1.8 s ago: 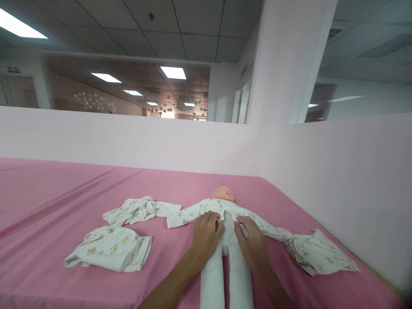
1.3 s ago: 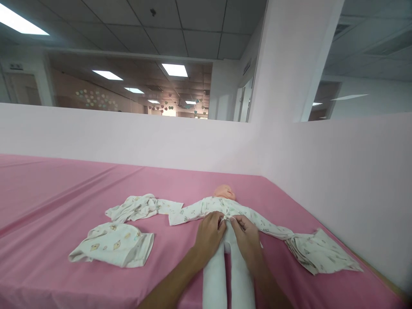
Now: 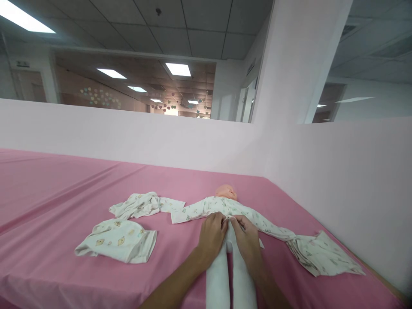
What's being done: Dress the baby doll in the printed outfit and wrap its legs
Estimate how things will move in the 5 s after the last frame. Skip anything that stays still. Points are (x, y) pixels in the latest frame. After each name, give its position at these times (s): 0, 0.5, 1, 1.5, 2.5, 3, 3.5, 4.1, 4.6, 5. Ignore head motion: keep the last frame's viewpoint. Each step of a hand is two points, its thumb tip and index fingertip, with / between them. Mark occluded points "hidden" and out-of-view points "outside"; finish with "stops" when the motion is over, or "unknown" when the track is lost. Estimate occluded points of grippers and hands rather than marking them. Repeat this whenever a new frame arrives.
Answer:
baby doll: (229, 233) (229, 233) (229, 233) (229, 233) (229, 233) (230, 232) (227, 219) stops
printed baby shirt: (226, 209) (225, 208) (225, 208) (225, 208) (231, 211) (231, 214) (229, 203) (227, 204) (226, 200) (225, 203)
left hand: (224, 220)/(224, 225) (224, 223)/(224, 227) (225, 223)/(225, 224) (223, 220)/(228, 218) (224, 217)/(223, 220) (217, 212)/(210, 207) (217, 201)/(210, 196) (212, 205)/(204, 213) (209, 198)/(204, 202) (203, 201)/(200, 208)
right hand: (232, 216)/(230, 219) (230, 220)/(226, 218) (231, 224)/(225, 218) (230, 226)/(222, 219) (240, 224)/(236, 221) (245, 215)/(241, 220) (239, 203)/(235, 206) (239, 203)/(243, 217) (244, 208)/(246, 213) (287, 238)/(288, 241)

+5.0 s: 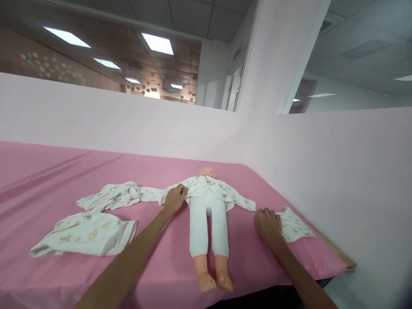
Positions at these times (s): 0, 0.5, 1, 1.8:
printed baby pants: (291, 225) (265, 213) (244, 224) (239, 237)
left hand: (187, 188)/(184, 194) (198, 185)/(198, 189) (218, 199)/(222, 198) (215, 193)/(213, 192)
right hand: (262, 215)/(262, 217) (271, 191)/(269, 189) (242, 179)/(244, 180) (242, 194)/(240, 206)

